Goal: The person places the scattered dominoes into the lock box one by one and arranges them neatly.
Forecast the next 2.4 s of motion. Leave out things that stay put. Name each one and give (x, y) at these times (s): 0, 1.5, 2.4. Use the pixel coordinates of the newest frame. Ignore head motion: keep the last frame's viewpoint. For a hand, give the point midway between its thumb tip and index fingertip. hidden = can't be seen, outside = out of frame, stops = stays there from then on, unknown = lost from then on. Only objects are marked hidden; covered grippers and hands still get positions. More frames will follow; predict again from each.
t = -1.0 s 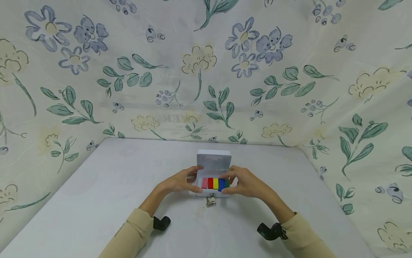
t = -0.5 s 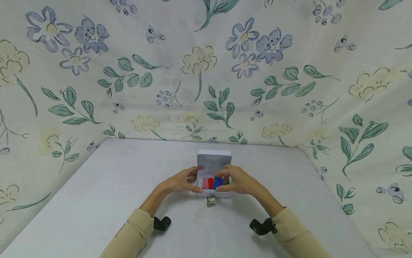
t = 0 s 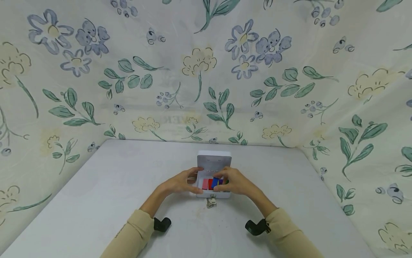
blue domino: (216, 183) (201, 183) (200, 184)
right hand: (207, 184) (195, 183) (195, 183)

